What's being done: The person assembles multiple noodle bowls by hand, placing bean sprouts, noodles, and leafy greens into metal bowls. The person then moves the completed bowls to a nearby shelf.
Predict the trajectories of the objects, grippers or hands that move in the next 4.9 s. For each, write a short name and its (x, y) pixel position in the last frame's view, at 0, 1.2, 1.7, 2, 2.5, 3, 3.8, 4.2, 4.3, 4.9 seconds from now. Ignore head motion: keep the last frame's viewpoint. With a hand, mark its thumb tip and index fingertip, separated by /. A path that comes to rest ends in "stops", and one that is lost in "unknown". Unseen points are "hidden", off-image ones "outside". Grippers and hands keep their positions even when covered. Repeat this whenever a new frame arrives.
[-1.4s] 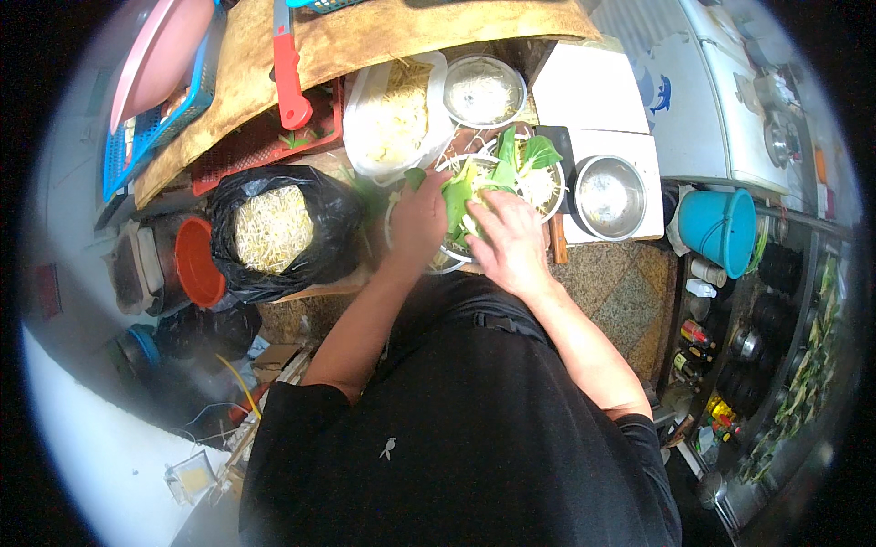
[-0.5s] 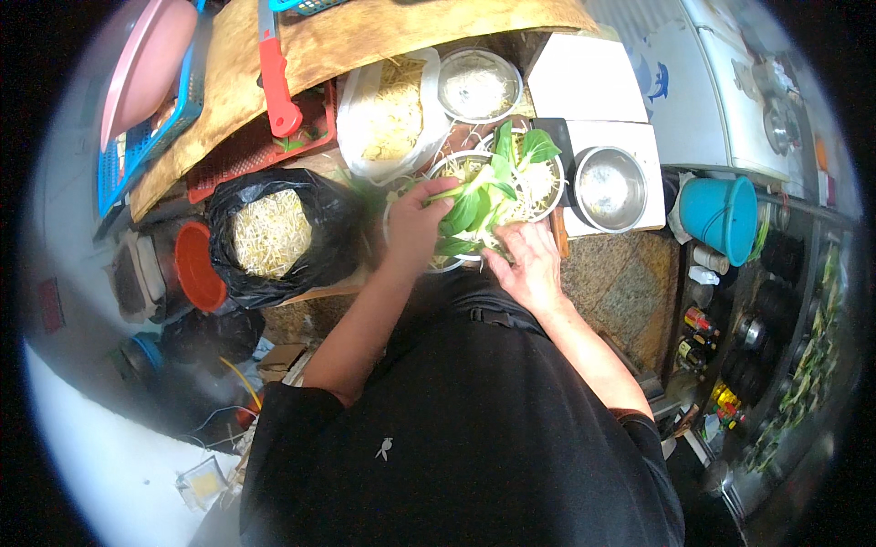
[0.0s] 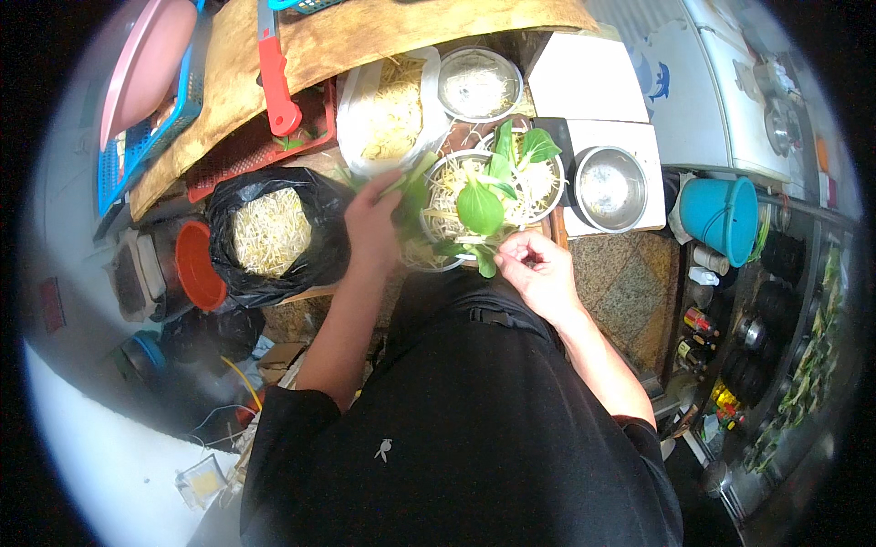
metal bowl of noodles and greens: (469, 204) (469, 204) (469, 204) (469, 204) (469, 204) (469, 204) (467, 207) (529, 217) (568, 233) (733, 342)
metal bowl of noodles and greens: (420, 241) (420, 241) (420, 241) (420, 241) (420, 241) (420, 241) (404, 205) (637, 252) (672, 298) (767, 377)
metal bowl of noodles and greens: (531, 172) (531, 172) (531, 172) (531, 172) (531, 172) (531, 172) (531, 181) (598, 247) (636, 271) (745, 394)
bunch of bok choy: (412, 198) (404, 203) (402, 203) (401, 203) (274, 142) (293, 137) (293, 137) hidden hidden hidden
small bok choy leaf: (472, 253) (457, 246) (447, 249) (459, 218) (831, 380) stops
left hand: (397, 193)/(399, 174) (389, 202)/(388, 184) (388, 204)/(386, 186) (385, 204)/(386, 187) (286, 144)/(266, 130) (377, 253)/(376, 254) (396, 248)/(392, 235) (423, 219)/(429, 203) (464, 214)/(472, 199) (703, 283)/(700, 284)
right hand: (498, 257)/(501, 252) (481, 236)/(486, 225) (467, 253)/(470, 252) (473, 234)/(477, 230) (514, 211)/(517, 192) (551, 226)/(549, 227) (537, 224)/(539, 206) (570, 278)/(579, 264) (594, 293)/(600, 280) (710, 390)/(713, 385)

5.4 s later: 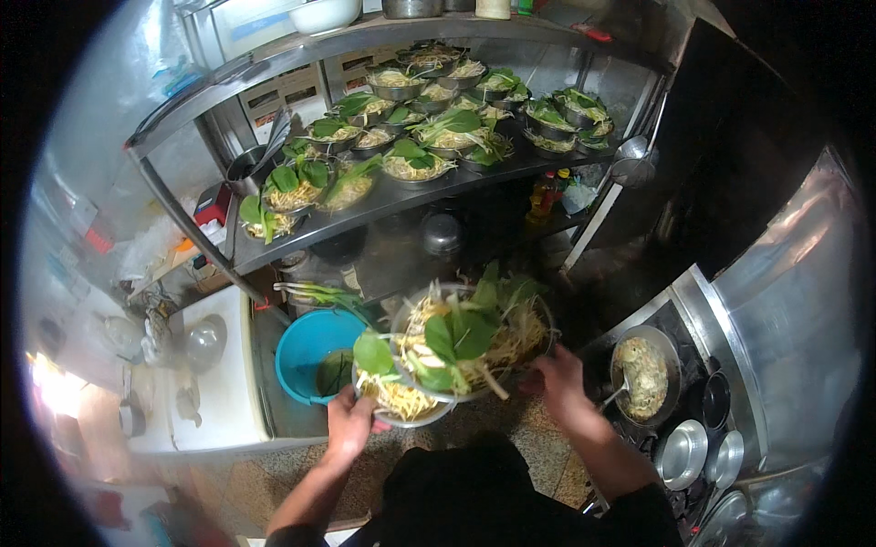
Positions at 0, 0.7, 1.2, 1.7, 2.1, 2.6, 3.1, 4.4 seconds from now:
metal bowl of noodles and greens: (454, 342) (438, 141) (364, 170) (351, 195) (357, 158) (380, 134) (527, 85) hidden
metal bowl of noodles and greens: (396, 384) (391, 198) (350, 230) (355, 233) (344, 245) (356, 243) (333, 250) (328, 265)
metal bowl of noodles and greens: (515, 325) (491, 125) (402, 146) (396, 139) stops
left hand: (371, 394)/(375, 388) (364, 211)/(367, 215) (322, 257)/(324, 255) (328, 263)/(332, 264) (321, 258)/(326, 266) (329, 265)/(332, 265) (305, 273)/(315, 275) (304, 288)/(307, 290)
right hand: (537, 358)/(536, 349) (515, 151)/(507, 149) (433, 152)/(428, 153) (429, 148)/(428, 146) (388, 152)/(395, 165) (425, 138)/(424, 146) (560, 90)/(557, 90) (566, 75)/(565, 77)

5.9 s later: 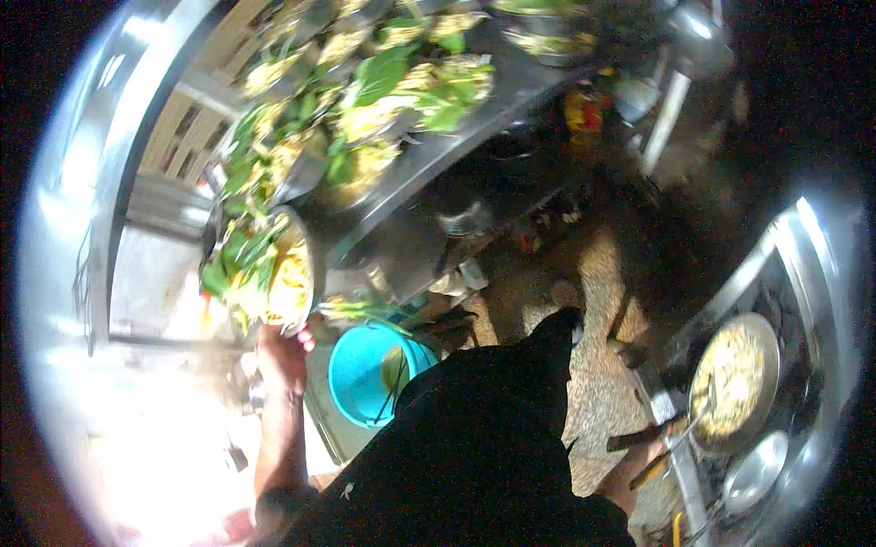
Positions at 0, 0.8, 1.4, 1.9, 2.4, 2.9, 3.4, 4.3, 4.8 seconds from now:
metal bowl of noodles and greens: (274, 273) (267, 277) (326, 276) (343, 306) (364, 275) (384, 274) (390, 265) (434, 56) hidden
metal bowl of noodles and greens: (290, 164) (290, 164) (290, 164) (267, 176) outside hidden hidden hidden hidden
left hand: (271, 319)/(288, 312) (263, 319)/(278, 313) (304, 329)/(312, 311) (326, 349)/(327, 330) (344, 318)/(347, 302) (361, 316)/(364, 305) (362, 306)/(363, 290) (345, 106)/(363, 106) (356, 186)/(363, 170)
right hand: (663, 419)/(656, 422) (572, 406)/(569, 407) (309, 173)/(335, 188) (312, 166)/(325, 175) outside outside outside (494, 13)/(490, 22) outside

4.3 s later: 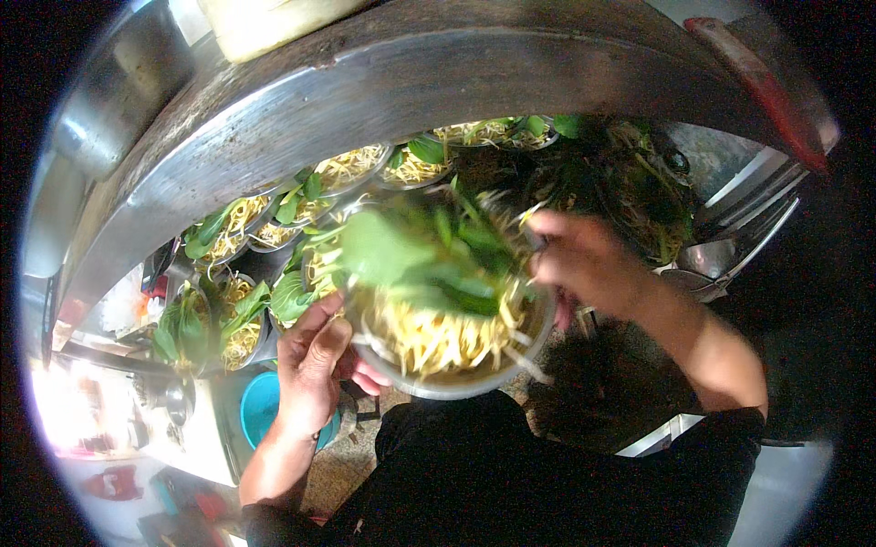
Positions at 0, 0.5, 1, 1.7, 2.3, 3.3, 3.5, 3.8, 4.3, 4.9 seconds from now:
left hand: (337, 327)/(352, 297) (323, 368)/(333, 345) (316, 385)/(325, 368) (317, 417)/(330, 407) (336, 502)/(349, 492) outside outside outside outside outside
right hand: (531, 263)/(520, 253) (599, 68)/(584, 76) (606, 58)/(583, 80) (538, 393)/(535, 375) (387, 510)/(388, 495) outside outside outside outside outside

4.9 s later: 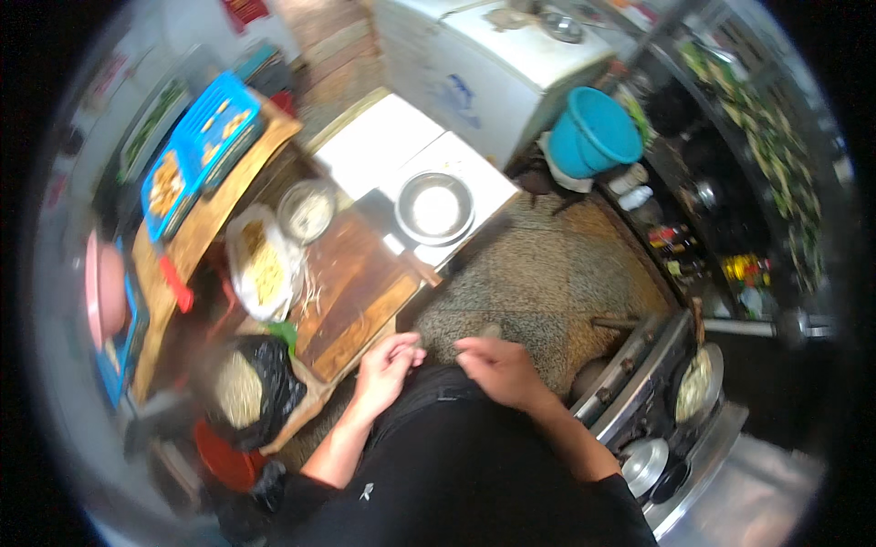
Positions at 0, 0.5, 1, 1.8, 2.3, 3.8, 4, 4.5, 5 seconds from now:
empty metal bowl: (435, 208) (435, 208) (432, 223) (437, 220) (436, 215) (433, 117) (421, 114) (343, 180) (249, 289)
left hand: (411, 348)/(418, 338) (343, 353)/(349, 343) (341, 352)/(344, 342) (344, 337)/(347, 327) (347, 338)/(349, 328) (346, 355)/(346, 345) (350, 346)/(351, 335) (343, 338)/(341, 328) (258, 320)/(243, 311)
right hand: (467, 359)/(464, 346) (459, 253)/(477, 232) (461, 239)/(468, 224) (475, 217)/(483, 213) (475, 208)/(479, 200) (462, 140)/(466, 140) (459, 138)/(467, 137) (411, 196)/(419, 184) (325, 301)/(332, 286)

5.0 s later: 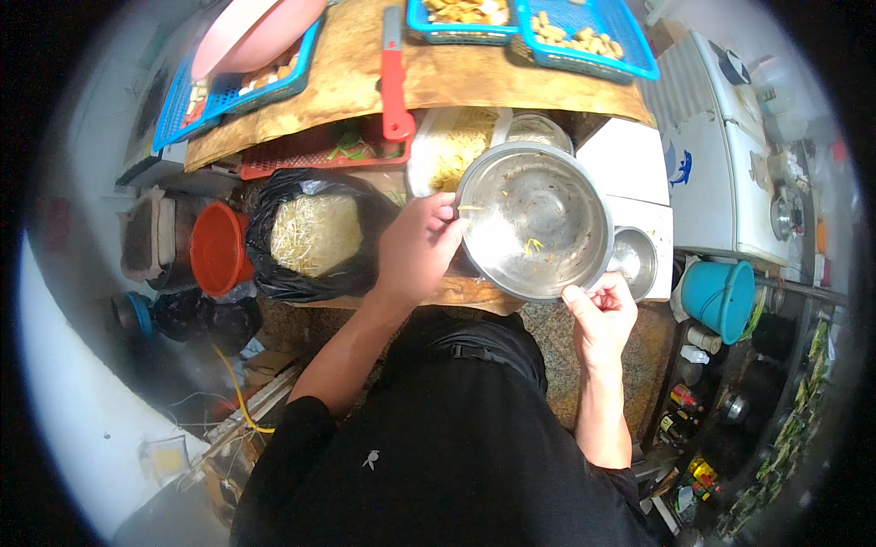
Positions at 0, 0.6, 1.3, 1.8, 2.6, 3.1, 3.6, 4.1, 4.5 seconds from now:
empty metal bowl: (532, 222) (346, 235) (496, 262) (484, 251) stops
black bag of bean sprouts: (320, 235) (320, 235) (320, 235) (320, 235) (299, 226) (280, 236) (318, 233) (323, 231) (311, 233)
left hand: (459, 224)/(449, 199) (299, 236)/(298, 237) (285, 250)/(279, 237) (270, 262)/(255, 245) (242, 242)/(246, 237) (226, 241)/(229, 234) (324, 244)/(323, 211) (312, 227)/(309, 211) (337, 271)/(345, 235)
right hand: (564, 291)/(585, 289) (429, 268)/(445, 264) (534, 296)/(540, 296) (504, 289)/(502, 296) (403, 221)/(403, 215) (357, 236)/(360, 229) (397, 242)/(401, 236) (407, 244)/(411, 239) (377, 241)/(382, 234)

